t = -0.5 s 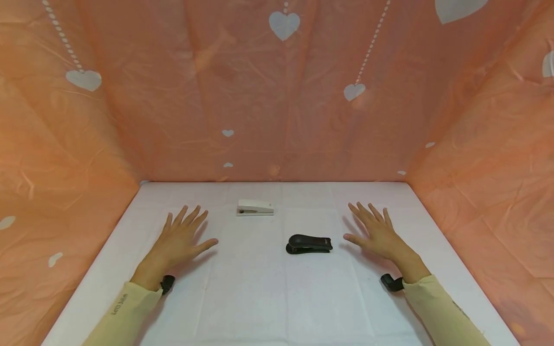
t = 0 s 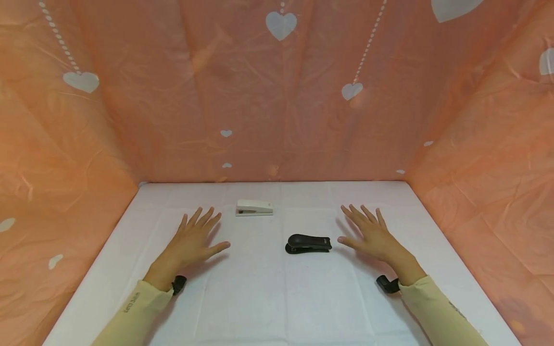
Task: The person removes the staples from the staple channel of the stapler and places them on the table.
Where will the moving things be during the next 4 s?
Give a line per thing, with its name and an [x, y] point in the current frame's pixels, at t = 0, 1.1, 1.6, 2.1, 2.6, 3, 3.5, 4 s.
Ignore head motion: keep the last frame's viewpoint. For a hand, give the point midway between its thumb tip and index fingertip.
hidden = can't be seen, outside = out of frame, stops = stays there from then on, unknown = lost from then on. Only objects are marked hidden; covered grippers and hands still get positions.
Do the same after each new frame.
left hand: [221, 230] [248, 233] [261, 234] unknown
right hand: [337, 224] [322, 229] [313, 232] [304, 236] [302, 237] [301, 240] [299, 242] [297, 243]

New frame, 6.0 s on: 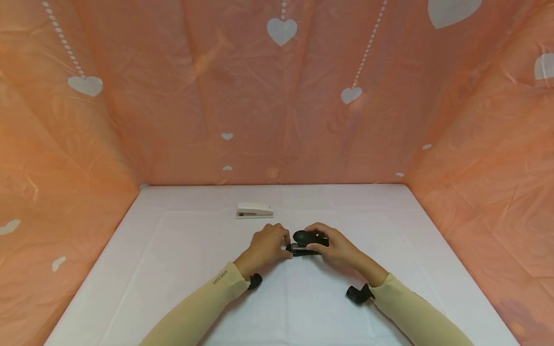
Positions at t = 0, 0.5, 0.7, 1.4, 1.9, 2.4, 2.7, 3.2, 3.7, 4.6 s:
black stapler: [306, 242] [308, 246] [310, 247] [312, 248] [313, 248] [314, 248] stops
right hand: [302, 240] [306, 238] [309, 237] [317, 235] [324, 234] [331, 234] [334, 234] [341, 234] stops

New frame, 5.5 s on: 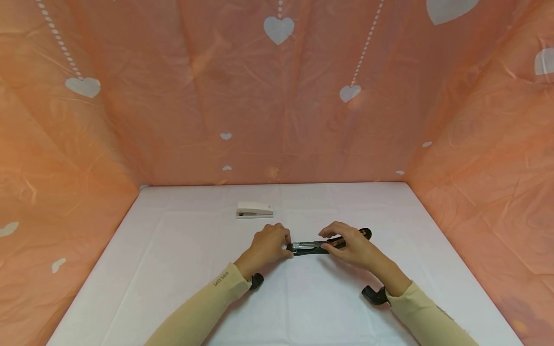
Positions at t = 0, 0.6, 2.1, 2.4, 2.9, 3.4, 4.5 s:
right hand: [319, 242] [305, 248] [298, 250] [298, 248] [296, 246] [293, 245] [298, 245]

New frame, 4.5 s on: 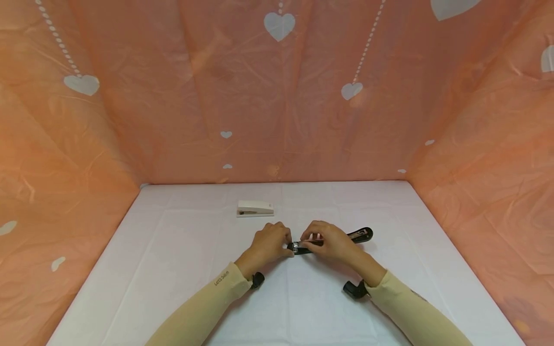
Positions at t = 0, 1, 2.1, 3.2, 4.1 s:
small silver strip of staples: [302, 242] [305, 254] [305, 266] stops
right hand: [299, 244] [304, 255] [304, 265] stops

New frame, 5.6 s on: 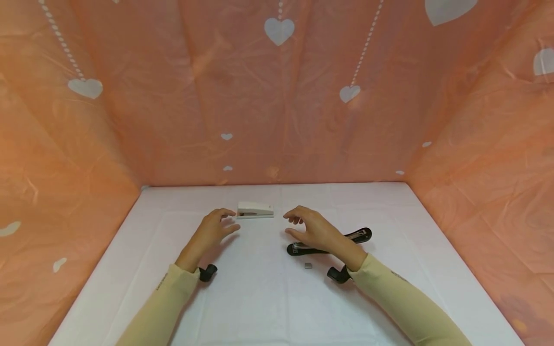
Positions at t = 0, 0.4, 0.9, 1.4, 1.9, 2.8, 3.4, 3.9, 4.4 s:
right hand: [282, 226] [270, 218] [261, 212] [254, 209] [248, 208] [242, 208] stops

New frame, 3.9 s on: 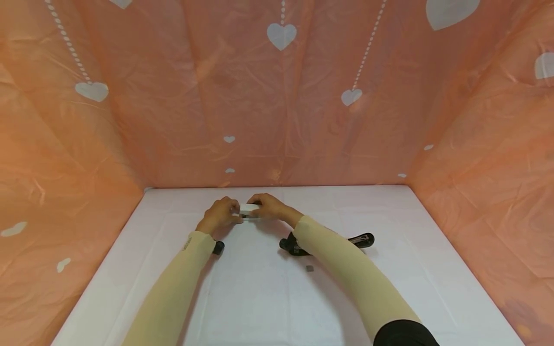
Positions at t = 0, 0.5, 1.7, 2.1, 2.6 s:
white stapler: [248, 211] [250, 211] [257, 212] stops
right hand: [245, 210] [245, 210] [255, 200] [260, 199] [268, 198]

